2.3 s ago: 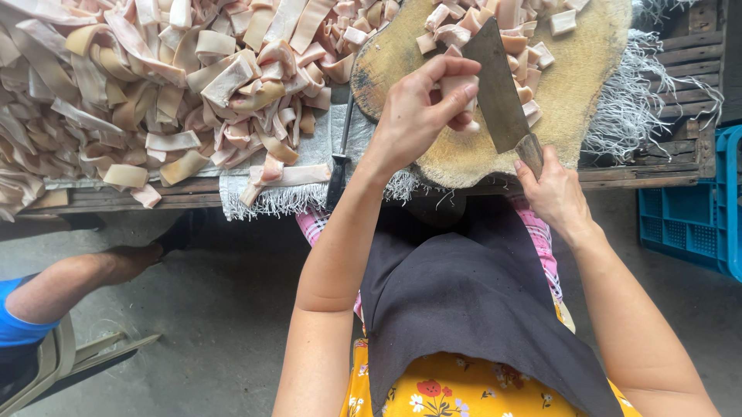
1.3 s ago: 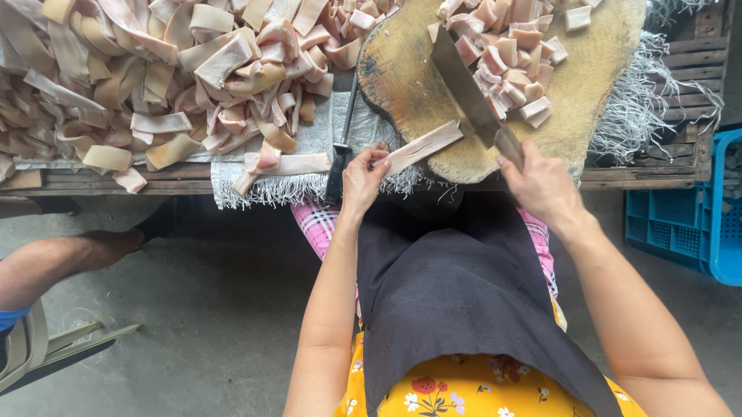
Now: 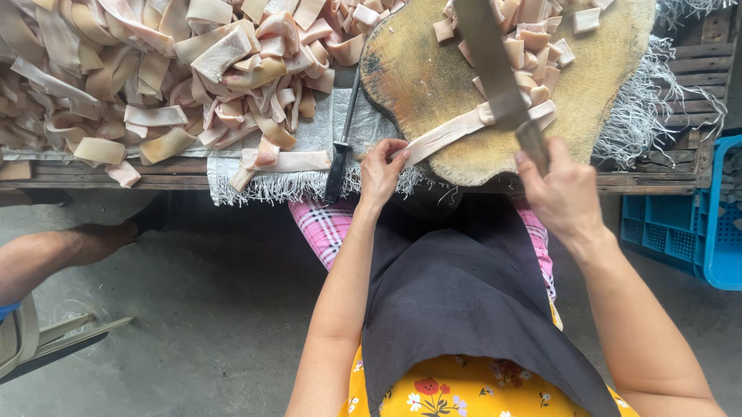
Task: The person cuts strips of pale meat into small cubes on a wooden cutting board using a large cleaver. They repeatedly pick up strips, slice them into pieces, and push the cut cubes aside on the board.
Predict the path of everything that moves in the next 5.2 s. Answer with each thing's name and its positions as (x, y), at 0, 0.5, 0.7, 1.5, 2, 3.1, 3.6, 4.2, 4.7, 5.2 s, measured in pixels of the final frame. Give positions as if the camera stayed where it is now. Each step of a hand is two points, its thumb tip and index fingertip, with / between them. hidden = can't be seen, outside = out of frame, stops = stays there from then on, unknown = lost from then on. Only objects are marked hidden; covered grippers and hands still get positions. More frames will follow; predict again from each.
large cleaver: (496, 75) (482, 82) (518, 62) (456, 110) (444, 114) (508, 93) (506, 90) (536, 89) (514, 120) (480, 126)
curled pale meat strip: (267, 153) (267, 153) (267, 153) (267, 153) (267, 153) (267, 153) (263, 129) (453, 94) (461, 106) (451, 125)
left hand: (407, 152)/(404, 144) (410, 149)/(409, 143) (420, 145)/(419, 138) (428, 139)/(425, 135) (428, 139)/(426, 134) (283, 154)/(264, 150) (254, 146)/(251, 143) (428, 130)/(424, 123) (453, 155)/(444, 144) (447, 149)/(442, 145)
right hand: (522, 154)/(541, 147) (508, 153)/(527, 147) (512, 155)/(533, 146) (488, 175)/(504, 164) (479, 178)/(497, 172) (521, 163)/(547, 158) (520, 160)/(544, 155) (536, 169)/(542, 175) (527, 201)/(531, 198) (498, 204)/(505, 201)

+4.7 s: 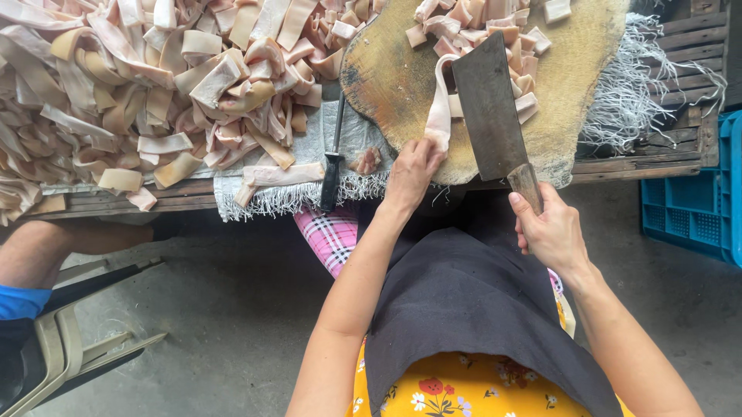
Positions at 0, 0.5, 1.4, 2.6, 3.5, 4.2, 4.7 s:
large cleaver: (493, 116) (459, 125) (468, 137) (444, 143) (432, 104) (511, 104) (520, 102)
curled pale meat strip: (439, 107) (432, 126) (437, 112) (438, 102) (441, 97) (446, 108) (446, 108)
left hand: (442, 154)/(432, 144) (435, 149)/(431, 146) (448, 151)/(438, 150) (439, 157)/(433, 152) (439, 160)/(434, 158) (355, 161)/(355, 152) (351, 161)/(342, 141)
right hand: (511, 194)/(517, 191) (482, 200)/(491, 196) (492, 216)/(506, 204) (470, 218)/(490, 206) (457, 173)/(478, 166) (522, 183)/(542, 173) (523, 184)/(543, 175)

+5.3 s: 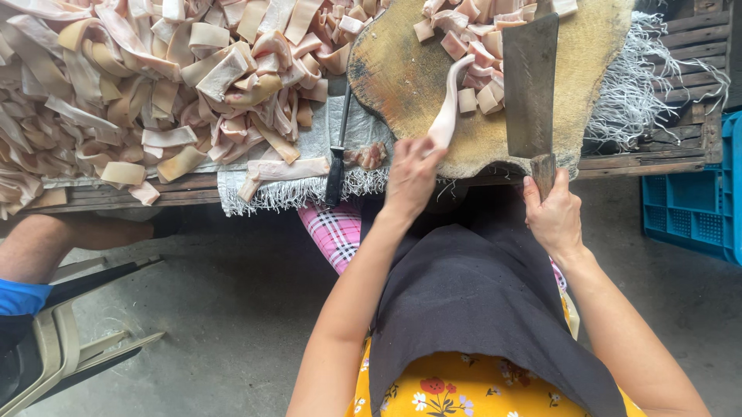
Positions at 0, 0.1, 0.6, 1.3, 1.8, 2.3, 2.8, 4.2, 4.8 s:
large cleaver: (531, 98) (532, 99) (515, 103) (437, 77) (436, 88) (470, 53) (497, 51) (449, 112) (442, 121)
curled pale meat strip: (448, 107) (439, 125) (424, 139) (406, 145) (401, 140) (413, 138) (416, 137) (422, 138) (429, 138)
left hand: (430, 165)/(440, 152) (401, 177)/(416, 167) (380, 167)/(379, 157) (378, 170)/(381, 164) (373, 165)/(374, 154) (387, 159)/(390, 151) (394, 153)/(396, 145) (412, 138)/(409, 135) (418, 133)/(413, 129)
right hand: (526, 179)/(540, 180) (526, 178)/(542, 179) (522, 182)/(539, 172) (470, 144)/(489, 136) (470, 153)/(489, 140) (487, 146)/(507, 131) (502, 139)/(523, 130) (484, 178)/(505, 167) (477, 184)/(498, 176)

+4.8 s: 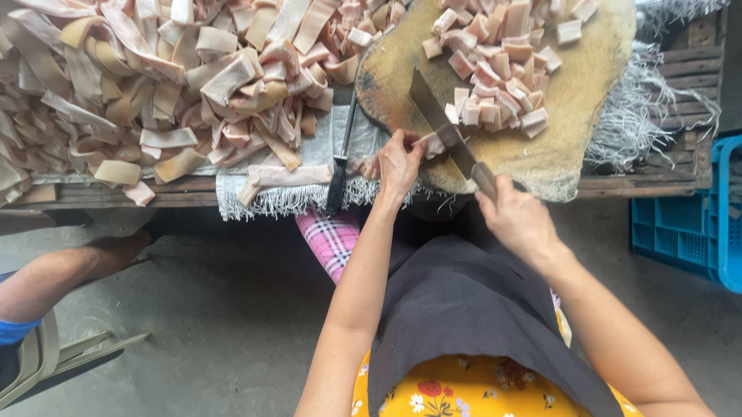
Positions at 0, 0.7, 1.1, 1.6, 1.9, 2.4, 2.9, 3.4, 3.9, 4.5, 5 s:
large cleaver: (446, 127) (431, 125) (481, 77) (439, 136) (493, 115) (497, 112) (495, 109) (491, 74) (499, 72) (475, 80) (493, 78)
curled pale meat strip: (431, 144) (422, 142) (441, 121) hidden hidden hidden hidden hidden hidden hidden hidden
flat pink meat strip: (290, 175) (290, 175) (290, 175) (284, 174) (286, 181) (271, 162) (432, 151) (417, 165) (417, 162) (422, 160) (426, 156)
pile of meat cubes: (501, 67) (501, 67) (501, 67) (501, 67) (482, 44) (491, 72) stops
left hand: (421, 138)/(415, 135) (421, 139)/(415, 129) (431, 147)/(434, 124) (254, 166)/(229, 172) (271, 168)/(242, 173) (299, 148)/(286, 128) (400, 160)/(394, 147) (380, 178)/(376, 167) (387, 173)/(386, 163) (399, 166)/(398, 155) (411, 162)/(407, 152)
right hand: (479, 190)/(499, 184) (466, 191)/(484, 179) (496, 162)/(509, 156) (476, 198)/(491, 185) (523, 178)/(547, 167) (524, 178)/(547, 180) (523, 178)/(543, 176) (503, 183)/(522, 173) (509, 171)/(528, 159) (491, 181)/(511, 173) (503, 179)/(521, 174)

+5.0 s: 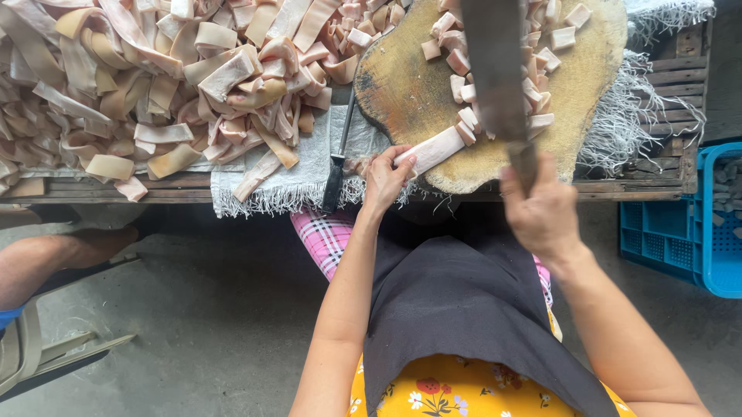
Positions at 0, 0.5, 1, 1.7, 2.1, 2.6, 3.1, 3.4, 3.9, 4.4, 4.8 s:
large cleaver: (499, 75) (511, 69) (492, 73) (462, 79) (452, 119) (437, 154) (503, 102) (500, 101) (498, 78) (484, 89) (462, 124)
short pale meat strip: (257, 175) (257, 175) (257, 175) (257, 175) (257, 175) (252, 169) (263, 177) (347, 146) (436, 150) stops
pile of meat cubes: (510, 64) (510, 64) (510, 64) (510, 64) (510, 64) (510, 64) (499, 52) (518, 66) stops
left hand: (413, 158)/(409, 149) (421, 152)/(419, 146) (423, 146)/(420, 141) (419, 142)/(415, 129) (432, 152)/(429, 138) (269, 173)/(251, 160) (277, 183)/(272, 180) (358, 171)/(361, 162) (406, 159)/(401, 150) (402, 164)/(399, 157) (411, 161)/(408, 154)
right hand: (505, 174)/(523, 170) (517, 163)/(535, 154) (513, 166)/(531, 161) (489, 183)/(507, 173) (486, 179)/(501, 183) (482, 209)/(496, 195) (523, 164)/(544, 168) (521, 165)/(544, 161) (523, 172)/(540, 162) (515, 170)/(533, 166) (490, 192)/(507, 179)

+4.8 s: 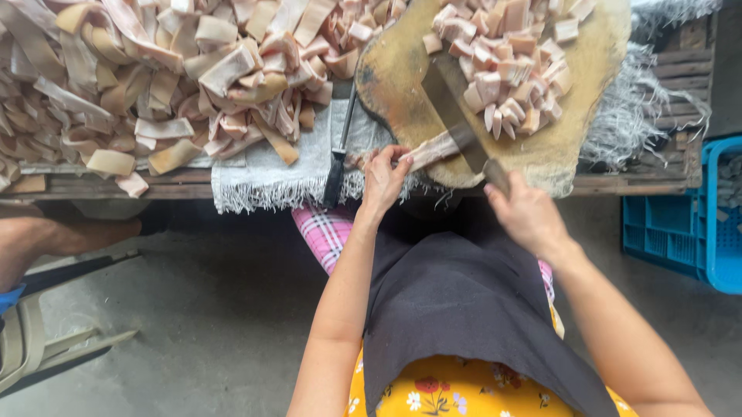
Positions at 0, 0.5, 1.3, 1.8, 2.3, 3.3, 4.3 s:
large cleaver: (458, 120) (452, 117) (473, 78) (445, 114) (448, 148) (497, 110) (452, 116)
short pale meat strip: (427, 152) (436, 145) (440, 139) (431, 143) hidden hidden hidden
tan-skinned meat strip: (279, 142) (279, 142) (279, 142) (279, 142) (280, 132) (360, 87) (422, 153)
pile of meat cubes: (508, 67) (508, 67) (508, 67) (508, 67) (508, 67) (518, 50) (516, 64)
left hand: (408, 158)/(405, 151) (421, 150)/(418, 143) (427, 141)/(424, 135) (429, 146)/(422, 136) (312, 147)/(292, 139) (366, 156)/(362, 120) (399, 165)/(393, 156)
right hand: (487, 188)/(504, 175) (484, 181)/(505, 174) (504, 165)/(521, 155) (481, 176)/(498, 166) (490, 205)/(504, 193) (520, 175)/(543, 171) (484, 178)/(503, 168)

